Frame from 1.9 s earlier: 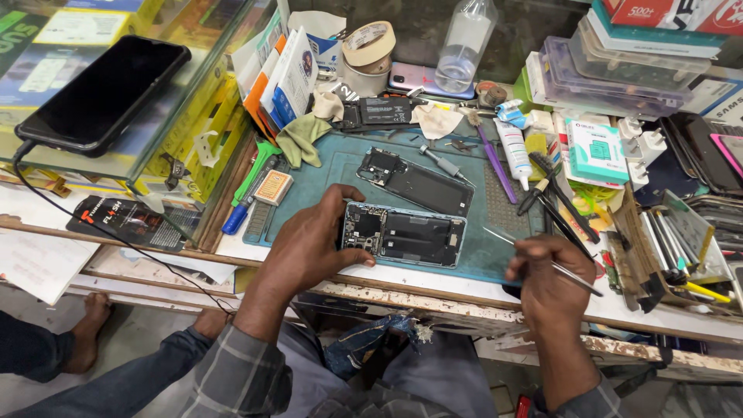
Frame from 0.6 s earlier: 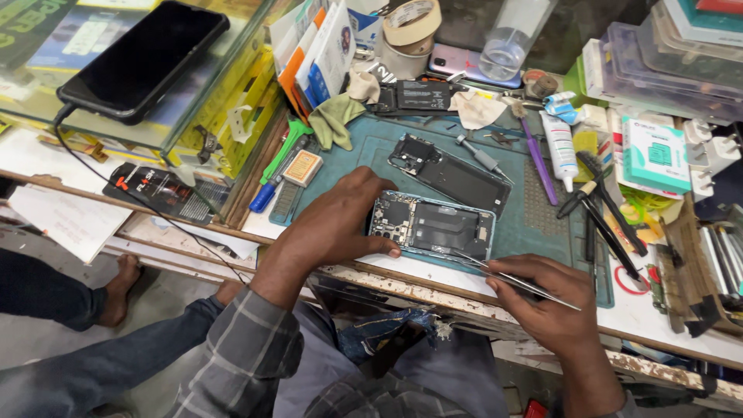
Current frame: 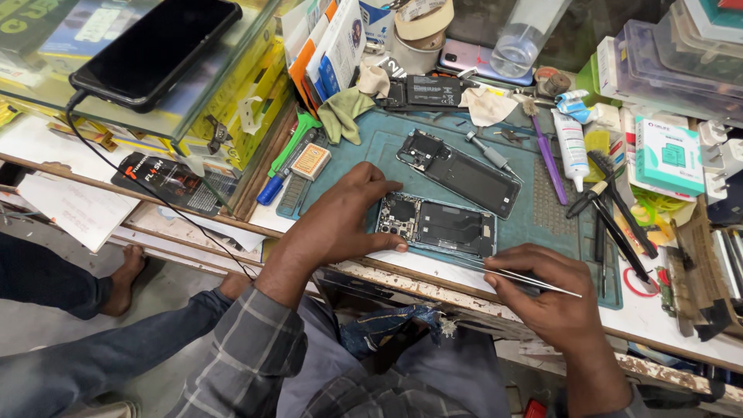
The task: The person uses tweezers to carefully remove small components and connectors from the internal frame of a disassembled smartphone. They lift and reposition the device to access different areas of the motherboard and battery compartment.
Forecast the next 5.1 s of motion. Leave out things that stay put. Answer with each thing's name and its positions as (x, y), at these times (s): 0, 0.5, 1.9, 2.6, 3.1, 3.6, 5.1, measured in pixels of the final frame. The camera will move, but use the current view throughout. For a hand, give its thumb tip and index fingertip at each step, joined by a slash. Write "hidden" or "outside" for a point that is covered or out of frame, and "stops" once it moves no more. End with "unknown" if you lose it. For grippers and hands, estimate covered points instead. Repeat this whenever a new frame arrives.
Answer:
metal tweezers: (519, 278) (505, 260) (509, 246) (502, 243) (507, 245) (503, 250) (507, 252)
right hand: (490, 278)/(492, 264) (472, 259)/(477, 248) (477, 240)/(477, 240) (471, 239)/(465, 242) (474, 241)/(471, 244) (470, 246)/(467, 247) (470, 247)/(467, 247)

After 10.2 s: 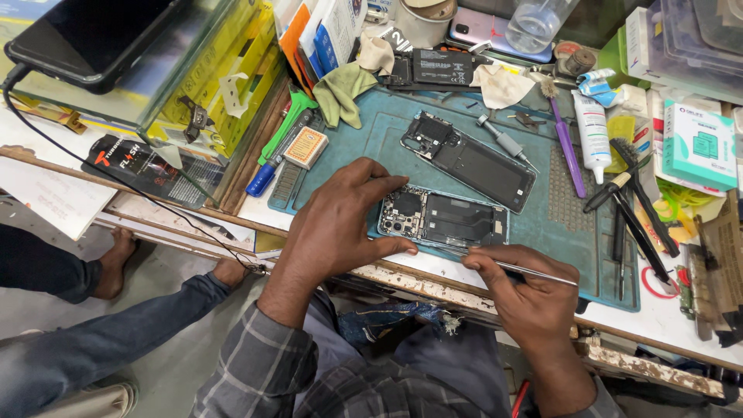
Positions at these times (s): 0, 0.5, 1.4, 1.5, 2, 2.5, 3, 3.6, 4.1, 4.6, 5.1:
metal tweezers: (514, 267) (526, 266) (540, 262) (536, 264) (531, 284) (528, 262) (508, 238) (491, 236) (479, 245) (480, 246) (487, 244)
left hand: (412, 256)/(402, 178) (412, 256)/(402, 179) (441, 272)/(446, 230) (448, 278)/(451, 240) (430, 314)/(419, 308) (361, 301)/(336, 291) (382, 214)/(372, 203) stops
right hand: (475, 257)/(476, 253) (486, 256)/(486, 250) (512, 253)/(504, 248) (509, 258)/(502, 252) (506, 286)/(500, 274) (502, 260)/(506, 248) (473, 244)/(477, 226) (455, 241)/(461, 227) (443, 247)/(445, 233) (443, 250)/(449, 235) (449, 247)/(457, 234)

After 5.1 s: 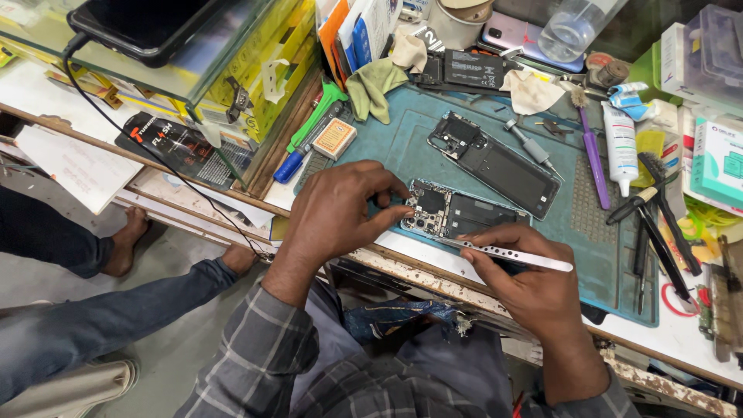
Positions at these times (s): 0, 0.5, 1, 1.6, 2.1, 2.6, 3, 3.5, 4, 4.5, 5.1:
metal tweezers: (509, 254) (501, 254) (512, 254) (511, 254) (506, 253) (515, 251) (503, 255) (500, 256) (516, 263) (487, 302) (530, 242)
left hand: (406, 215)/(400, 199) (406, 216)/(399, 199) (408, 216)/(399, 199) (408, 216)/(398, 201) (408, 216)/(398, 200) (409, 216)/(396, 201) (408, 229)/(398, 216) (406, 225)/(397, 213) (412, 251)/(402, 230) (410, 308)/(408, 303) (393, 316)/(378, 314)
right hand: (469, 254)/(478, 242) (463, 253)/(470, 240) (471, 252)/(480, 240) (471, 252)/(480, 240) (468, 251)/(476, 239) (476, 250)/(487, 239) (471, 252)/(476, 244) (470, 252)/(471, 245) (476, 261)/(482, 254) (459, 319)/(465, 295) (508, 243)/(504, 231)

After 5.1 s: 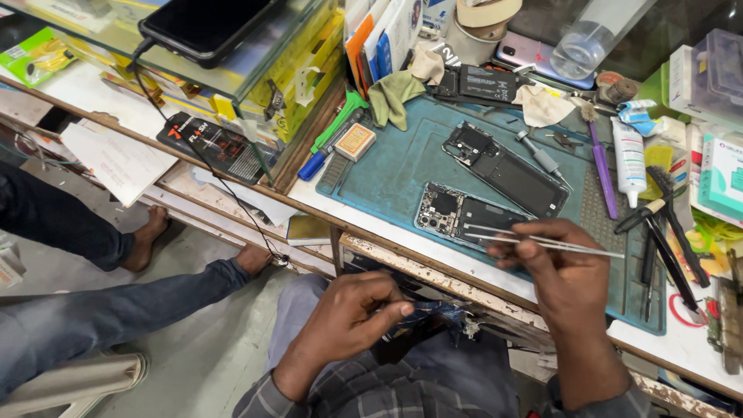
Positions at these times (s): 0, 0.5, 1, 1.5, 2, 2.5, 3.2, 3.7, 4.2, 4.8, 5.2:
metal tweezers: (543, 242) (504, 152) (487, 158) (480, 162) (474, 173) (473, 181) (474, 171) stops
left hand: (408, 309)/(393, 308) (421, 291)/(423, 232) (421, 275)/(419, 224) (413, 265)/(414, 222) stops
right hand: (522, 242)/(517, 231) (463, 171)/(459, 163) (452, 173)/(451, 164) (446, 181)/(446, 174) (439, 195)/(440, 187) (434, 209)/(435, 199) (437, 196)/(438, 187) stops

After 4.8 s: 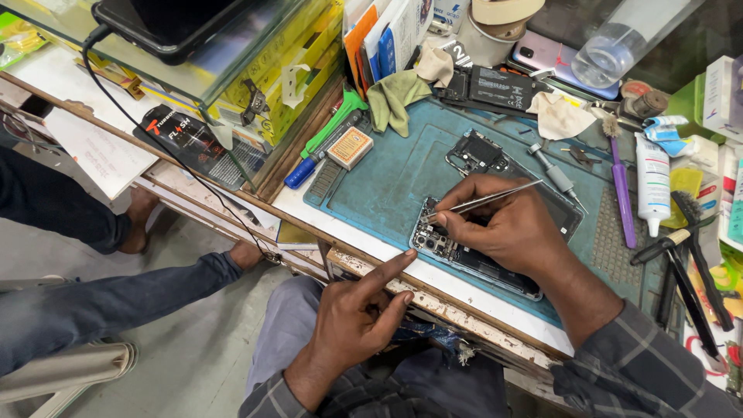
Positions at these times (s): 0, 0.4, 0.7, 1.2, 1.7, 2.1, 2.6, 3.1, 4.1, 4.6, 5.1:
metal tweezers: (483, 200) (484, 200) (482, 199) (483, 200) (491, 195) (521, 126) (529, 141) (482, 179) (459, 183) stops
right hand: (441, 223)/(442, 214) (439, 223)/(443, 212) (439, 223)/(443, 213) (440, 223)/(443, 214) (454, 205)/(453, 202) (518, 155)/(506, 127) (527, 171)/(496, 133) (462, 195)/(450, 187) (445, 198)/(447, 183) (450, 193)/(453, 179) (445, 197)/(448, 182)

